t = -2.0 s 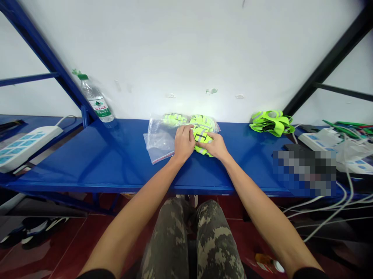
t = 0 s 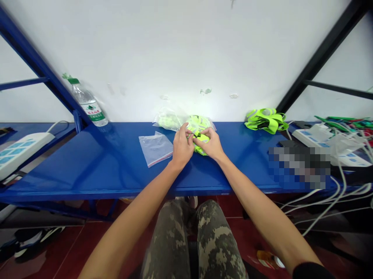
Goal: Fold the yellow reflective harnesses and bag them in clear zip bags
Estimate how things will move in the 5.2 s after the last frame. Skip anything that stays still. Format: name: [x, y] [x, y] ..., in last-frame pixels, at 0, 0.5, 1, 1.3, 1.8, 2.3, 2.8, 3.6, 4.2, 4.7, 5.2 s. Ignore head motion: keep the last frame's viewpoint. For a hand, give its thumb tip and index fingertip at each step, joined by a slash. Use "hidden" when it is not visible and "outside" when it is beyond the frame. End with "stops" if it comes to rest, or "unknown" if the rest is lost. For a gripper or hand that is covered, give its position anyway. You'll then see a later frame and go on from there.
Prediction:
folded yellow reflective harness: [200, 142] [199, 138] [201, 141] [203, 133] [202, 136] [202, 139] [199, 135] [201, 132] [196, 129] [198, 128] [199, 131]
clear zip bag: [174, 120] [170, 117] [182, 116] [198, 119] [196, 123] [196, 126] [197, 128] [198, 128] [196, 125] [198, 125] [198, 128]
left hand: [190, 136]/[189, 124] [193, 135]/[195, 130] [195, 137]/[196, 132] [198, 143]/[195, 127] [204, 145]/[200, 131] [211, 150]/[205, 130] [198, 141]/[202, 129] [209, 140]/[207, 128] [196, 129]/[190, 122] [199, 133]/[190, 119] [192, 133]/[193, 129]
right hand: [193, 139]/[201, 135] [195, 140]/[199, 130] [196, 138]/[198, 132] [206, 129]/[210, 125] [207, 129]/[213, 129] [206, 129]/[211, 132] [204, 128]/[208, 133] [209, 129]/[211, 132] [201, 136]/[203, 127] [204, 133]/[204, 127] [203, 136]/[204, 132]

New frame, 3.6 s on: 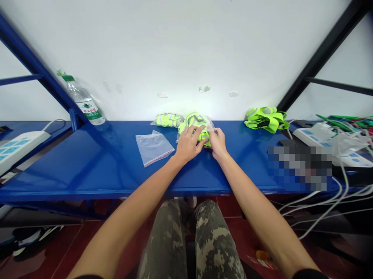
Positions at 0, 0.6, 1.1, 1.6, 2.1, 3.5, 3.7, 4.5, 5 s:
folded yellow reflective harness: [199, 131] [194, 128] [196, 127] [197, 130] [196, 129] [195, 125] [196, 124] [198, 127] [199, 127]
left hand: [207, 139]/[205, 127] [193, 128]/[187, 120] [197, 132]/[188, 118] [190, 132]/[191, 128] [191, 135]/[195, 134] [193, 133]/[198, 128] [191, 130]/[195, 128] [191, 132]/[194, 131] [198, 132]/[201, 130]
right hand: [207, 128]/[209, 131] [199, 135]/[201, 126] [202, 132]/[202, 126] [201, 135]/[202, 131] [204, 137]/[203, 136] [207, 134]/[200, 134] [206, 135]/[200, 135] [206, 132]/[204, 134] [213, 133]/[209, 132]

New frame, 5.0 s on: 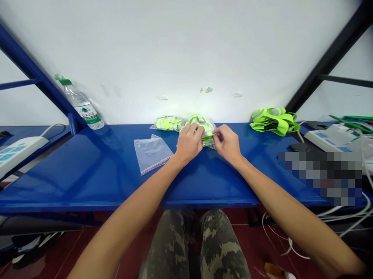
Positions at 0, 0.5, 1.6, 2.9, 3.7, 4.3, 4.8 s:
folded yellow reflective harness: [202, 131] [200, 131] [203, 135] [199, 147] [199, 142] stops
clear zip bag: [202, 130] [200, 130] [203, 134] [200, 145] [200, 140] stops
left hand: [200, 137]/[204, 135] [199, 136]/[204, 135] [210, 119]/[208, 121] [208, 120]/[206, 127] [209, 116]/[206, 124] [214, 123]/[213, 128] [212, 128]/[213, 127]
right hand: [216, 137]/[212, 136] [213, 140]/[206, 142] [215, 129]/[214, 131] [214, 132]/[214, 133] [214, 132]/[215, 135] [211, 135]/[215, 137] [212, 135]/[215, 131]

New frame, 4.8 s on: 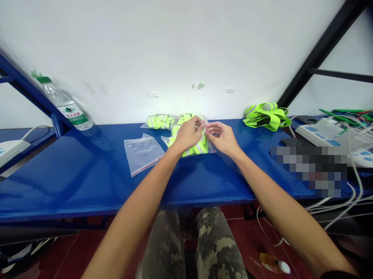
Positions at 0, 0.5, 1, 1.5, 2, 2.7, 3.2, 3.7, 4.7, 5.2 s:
folded yellow reflective harness: [189, 142] [190, 142] [189, 143] [190, 143] [189, 143] [188, 142] [188, 142] [190, 143] [194, 137] [227, 123]
clear zip bag: [191, 140] [191, 141] [191, 142] [191, 141] [191, 142] [189, 141] [189, 141] [191, 141] [196, 136] [230, 123]
left hand: [203, 126]/[204, 125] [203, 130]/[205, 121] [203, 129]/[204, 117] [202, 131]/[204, 117] [204, 130]/[203, 117] [200, 125]/[200, 116] [199, 126]/[197, 115] [205, 131]/[204, 116] [206, 120]/[201, 108] [195, 146]/[197, 127]
right hand: [203, 134]/[206, 128] [202, 133]/[207, 128] [201, 134]/[207, 127] [202, 131]/[208, 126] [203, 133]/[208, 125] [207, 148]/[204, 136] [207, 143]/[211, 148] [206, 140]/[208, 143] [203, 141]/[208, 141] [239, 123]/[237, 128]

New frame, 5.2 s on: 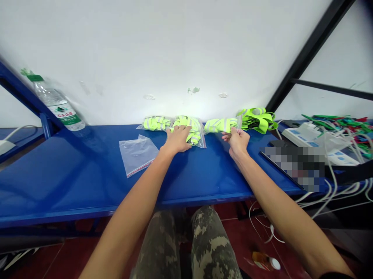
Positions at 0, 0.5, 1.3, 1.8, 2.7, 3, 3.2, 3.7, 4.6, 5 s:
folded yellow reflective harness: [221, 126] [211, 125] [192, 135] [194, 133] [194, 133] [193, 134] [193, 134] hidden hidden hidden
clear zip bag: [223, 126] [213, 125] [194, 135] [196, 133] [196, 134] [195, 135] [195, 135] hidden hidden hidden
bagged yellow harness: [186, 127] [174, 119] [160, 119] stops
yellow reflective harness with black buckles: [258, 120] [258, 120] [258, 120] [258, 120] [250, 117] [227, 126] [227, 128] [204, 123] [172, 118] [183, 133]
left hand: [190, 147]/[193, 129] [173, 115]/[174, 111] [183, 126]/[182, 120] [207, 138]/[207, 134] [206, 137]/[206, 134] [207, 140]/[206, 133] [208, 145]/[207, 133] [198, 124]/[193, 121] [144, 110]/[148, 115] [166, 109]/[168, 119]
right hand: [232, 126]/[230, 131] [225, 126]/[223, 130] [205, 141]/[209, 140] [223, 128]/[224, 126] [226, 130]/[227, 131] [211, 130]/[219, 119] [223, 129]/[224, 122] [205, 124]/[204, 121] [212, 117]/[209, 115] [193, 128]/[190, 120]

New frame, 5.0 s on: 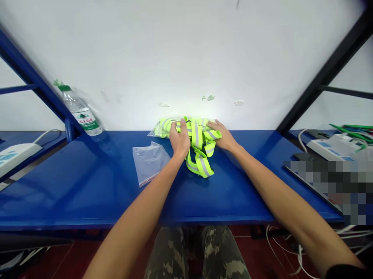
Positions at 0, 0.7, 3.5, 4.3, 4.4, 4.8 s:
yellow reflective harness with black buckles: [200, 143] [210, 151] [221, 157] [214, 143] [208, 140] [215, 153]
left hand: [182, 117]/[183, 128] [206, 127]/[209, 126] [213, 135]/[209, 133] [167, 116]/[166, 120] unknown
right hand: [207, 137]/[204, 127] [214, 147]/[211, 136] [207, 154]/[212, 156] [253, 122]/[258, 114] [246, 125]/[252, 114] [201, 153]/[197, 146]

